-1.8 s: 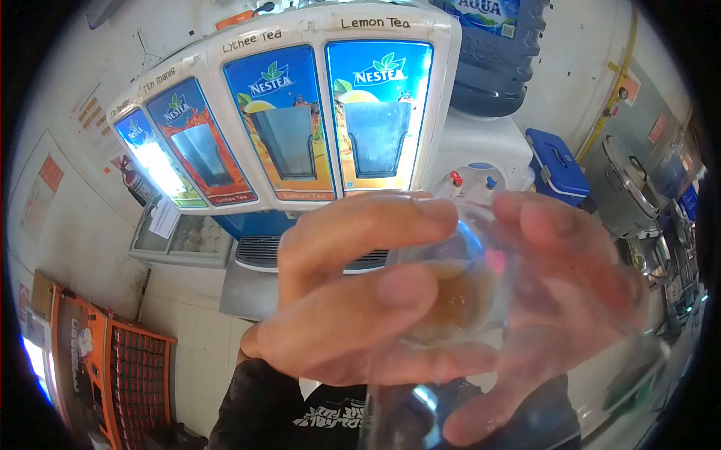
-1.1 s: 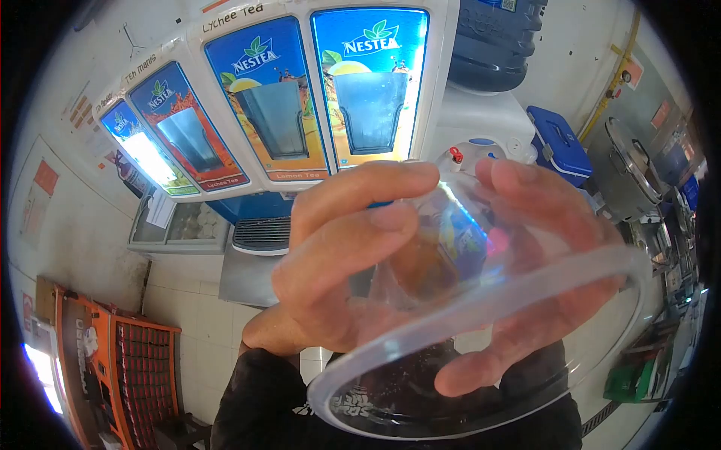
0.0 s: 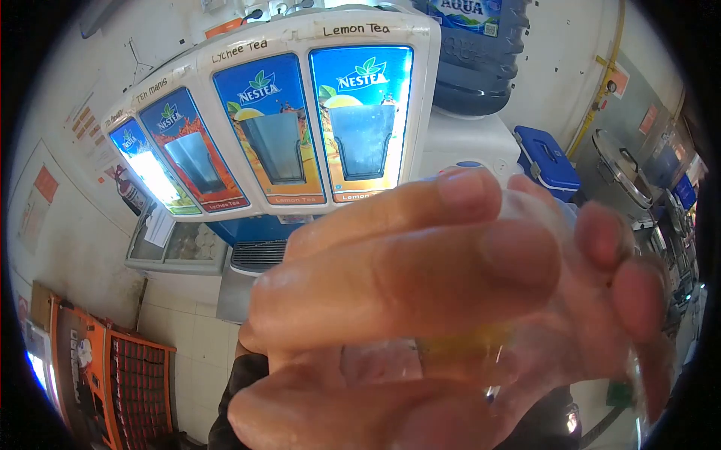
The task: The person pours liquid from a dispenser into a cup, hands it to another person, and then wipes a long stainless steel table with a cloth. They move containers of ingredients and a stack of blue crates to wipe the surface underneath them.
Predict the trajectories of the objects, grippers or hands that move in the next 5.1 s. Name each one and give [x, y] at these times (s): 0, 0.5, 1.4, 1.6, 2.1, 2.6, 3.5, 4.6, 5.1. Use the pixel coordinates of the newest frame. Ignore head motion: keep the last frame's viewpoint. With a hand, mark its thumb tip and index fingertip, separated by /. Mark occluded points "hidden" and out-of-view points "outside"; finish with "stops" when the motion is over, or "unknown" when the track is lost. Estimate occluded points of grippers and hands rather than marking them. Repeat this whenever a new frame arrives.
clear plastic cup: [507, 337] [515, 345] [488, 330] [484, 328] [481, 327] [426, 279] [356, 306] [277, 323] [247, 389]
left hand: [519, 321]/[536, 322] [503, 342]/[502, 345] [449, 305]/[436, 263] [437, 312]/[427, 266] [462, 310]/[430, 228] [424, 311]/[392, 237] [365, 330]/[352, 292] [287, 341]/[263, 305] [285, 398]/[269, 398]
right hand: [578, 278]/[499, 208] [440, 160]/[336, 179] [526, 203]/[425, 203] [534, 228]/[435, 203] [579, 274]/[489, 169] [408, 321]/[437, 232] [354, 329]/[368, 287] [272, 348]/[269, 298] [260, 402]/[232, 374]

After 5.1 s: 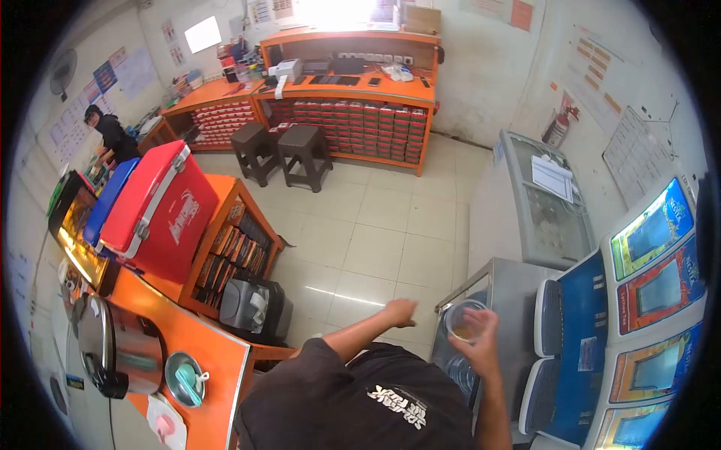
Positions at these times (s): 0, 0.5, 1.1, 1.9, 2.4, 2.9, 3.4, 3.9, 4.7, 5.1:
clear plastic cup: [466, 322] [344, 317] [433, 356] [431, 366] [426, 373] [445, 376] [463, 385] [504, 375] [532, 363] [540, 365]
left hand: [414, 325]/[412, 306] [277, 360]/[293, 364] [219, 388]/[237, 390] [227, 374]/[235, 377] [226, 378]/[236, 380] [260, 353]/[271, 363] [259, 353]/[269, 366] [234, 375]/[244, 381] stops
right hand: [453, 335]/[480, 305] [343, 343]/[352, 294] [416, 372]/[436, 349] [415, 383]/[438, 360] [412, 387]/[436, 369] [433, 397]/[464, 368] [451, 403]/[482, 379] [487, 393]/[525, 374] [519, 381]/[552, 362] [526, 389]/[561, 364]

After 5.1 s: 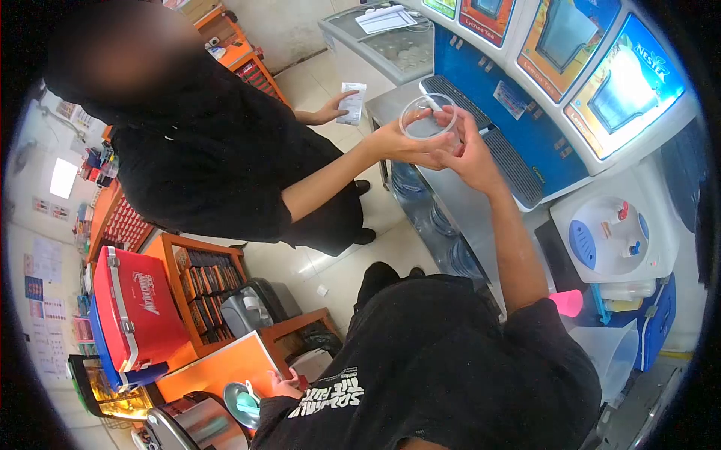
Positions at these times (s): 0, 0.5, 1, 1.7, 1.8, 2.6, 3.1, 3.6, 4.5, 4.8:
clear plastic cup: [430, 123] [473, 198] stops
right hand: [434, 148]/[449, 105] [471, 210]/[476, 216] [488, 286]/[503, 268] [491, 294]/[502, 269] stops

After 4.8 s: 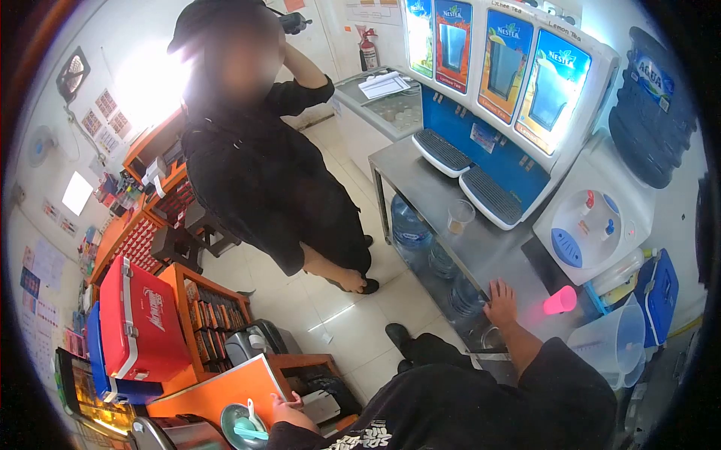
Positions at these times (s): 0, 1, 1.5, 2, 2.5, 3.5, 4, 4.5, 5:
left hand: [273, 392]/[284, 393] [273, 390]/[287, 392] [271, 390]/[287, 391] [266, 394]/[285, 391] [271, 391]/[282, 393] [273, 390]/[285, 392] [268, 390]/[278, 391] [323, 351]/[334, 350] [445, 271]/[420, 249]

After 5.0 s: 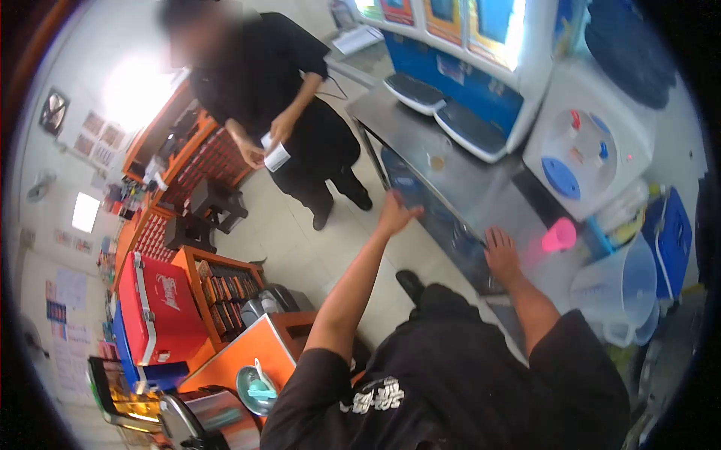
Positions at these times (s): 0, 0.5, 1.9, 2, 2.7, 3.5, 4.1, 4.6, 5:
clear plastic cup: [437, 154] [436, 151] [450, 315] [456, 338] [570, 413] [481, 197] [474, 177] [482, 179] hidden
left hand: [422, 208]/[396, 189] [452, 164]/[419, 152] [459, 327]/[452, 300] [466, 351]/[459, 326] [562, 426]/[575, 398] [492, 203]/[467, 194] [483, 189]/[459, 178] [474, 258]/[465, 257] [534, 376]/[534, 373]
right hand: [487, 248]/[489, 226] [487, 248]/[489, 226] [492, 252]/[494, 240] [497, 295]/[496, 286] [555, 422]/[578, 404] [566, 376]/[564, 374] [505, 422]/[503, 424] outside/[501, 449] outside

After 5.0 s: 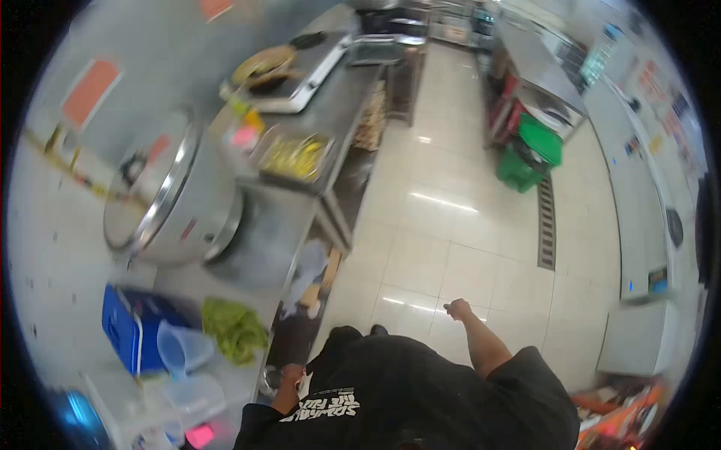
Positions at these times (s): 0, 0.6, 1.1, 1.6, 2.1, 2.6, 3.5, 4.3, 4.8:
left hand: [303, 366]/[303, 365] [406, 207]/[400, 209] [500, 136]/[496, 136] [494, 149]/[492, 150] [555, 153]/[551, 152] [584, 95]/[582, 95] [574, 91]/[571, 87] [562, 109]/[561, 112] [555, 78]/[555, 82]
right hand: [444, 305]/[449, 309] [508, 305]/[507, 309] [523, 258]/[523, 263] [582, 199]/[580, 200] [578, 246]/[578, 252] [622, 177]/[621, 179] [614, 148]/[616, 151] [569, 68]/[569, 70] [521, 23]/[518, 20]

